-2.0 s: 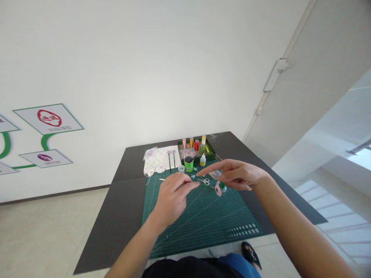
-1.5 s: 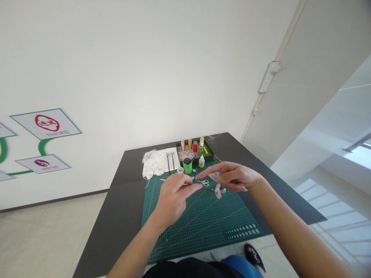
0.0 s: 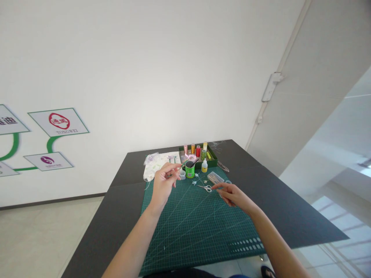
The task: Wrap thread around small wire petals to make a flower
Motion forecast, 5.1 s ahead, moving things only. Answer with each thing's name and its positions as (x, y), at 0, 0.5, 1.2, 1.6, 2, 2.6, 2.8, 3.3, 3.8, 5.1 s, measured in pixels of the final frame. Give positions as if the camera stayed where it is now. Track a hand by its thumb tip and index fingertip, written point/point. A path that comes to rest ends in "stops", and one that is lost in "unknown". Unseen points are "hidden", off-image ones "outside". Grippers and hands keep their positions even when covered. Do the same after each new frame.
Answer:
pink wire flower with green stem: (188, 159) (196, 168) (191, 167) (194, 172) (197, 177) (201, 183) (203, 186) (204, 184) (196, 171) (195, 171)
left hand: (182, 172)/(183, 166) (186, 177)/(190, 173) (180, 175)/(185, 171) (179, 177)/(185, 175) (180, 180)/(188, 178) (184, 182)/(191, 181) (185, 183)/(193, 184) (186, 183)/(194, 183) (179, 176)/(188, 173) (178, 176)/(187, 173)
right hand: (215, 190)/(211, 190) (205, 187)/(201, 178) (191, 184)/(186, 179) (195, 189)/(188, 187) (198, 190)/(191, 190) (203, 182)/(195, 178) (204, 178)/(197, 172) (199, 172)/(192, 169) (192, 177)/(188, 175) (196, 195)/(191, 193)

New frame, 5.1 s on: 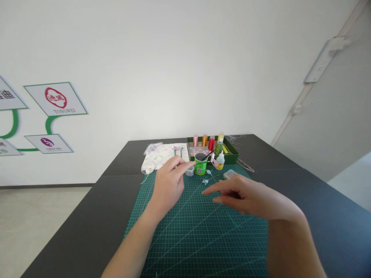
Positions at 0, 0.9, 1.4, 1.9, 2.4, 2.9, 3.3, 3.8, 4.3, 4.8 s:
pink wire flower with green stem: (213, 161) (218, 173) (222, 181) (226, 185) (227, 174) (222, 163) (214, 156) (204, 147) (207, 148) (209, 147)
left hand: (183, 167)/(198, 162) (186, 172)/(201, 170) (191, 177)/(206, 177) (192, 177)/(209, 178) (194, 174)/(209, 171) (196, 173)/(206, 169) (197, 176)/(199, 165) (192, 173)/(192, 159) (192, 167)/(195, 159) (193, 165)/(199, 157)
right hand: (213, 201)/(203, 197) (221, 193)/(205, 186) (225, 173)/(211, 166) (221, 168)/(211, 162) (217, 172)/(205, 169) (215, 179)/(203, 176) (219, 177)/(203, 172) (218, 163)/(209, 162) (216, 163)/(212, 156) (203, 177)/(194, 159)

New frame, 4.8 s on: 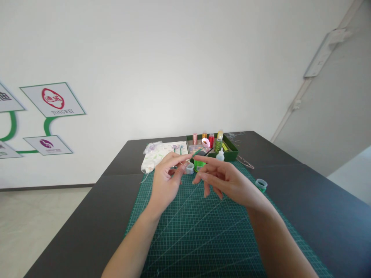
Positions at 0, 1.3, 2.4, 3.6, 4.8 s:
pink wire flower with green stem: (205, 144) (211, 157) (199, 152) (208, 161) (215, 182)
left hand: (189, 163)/(195, 154) (187, 165)/(195, 164) (188, 161)/(191, 169) (187, 163)/(193, 164) (190, 175)/(197, 178)
right hand: (198, 175)/(190, 156) (210, 179)/(198, 177) (212, 182)/(200, 179) (209, 196)/(190, 189) (218, 180)/(201, 174)

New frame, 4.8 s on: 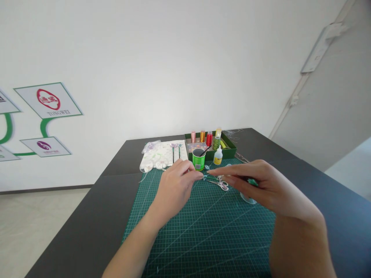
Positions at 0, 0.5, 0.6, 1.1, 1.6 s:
pink wire flower with green stem: (220, 181) (230, 188) (231, 182) (203, 151) (180, 142)
left hand: (196, 175)/(202, 178) (205, 180)/(210, 182) (207, 178)/(210, 180) (201, 171)/(200, 166) (190, 159)/(187, 154)
right hand: (225, 179)/(208, 173) (222, 166)/(211, 160) (219, 167)/(208, 162) (212, 173)/(200, 171) (217, 162)/(217, 166)

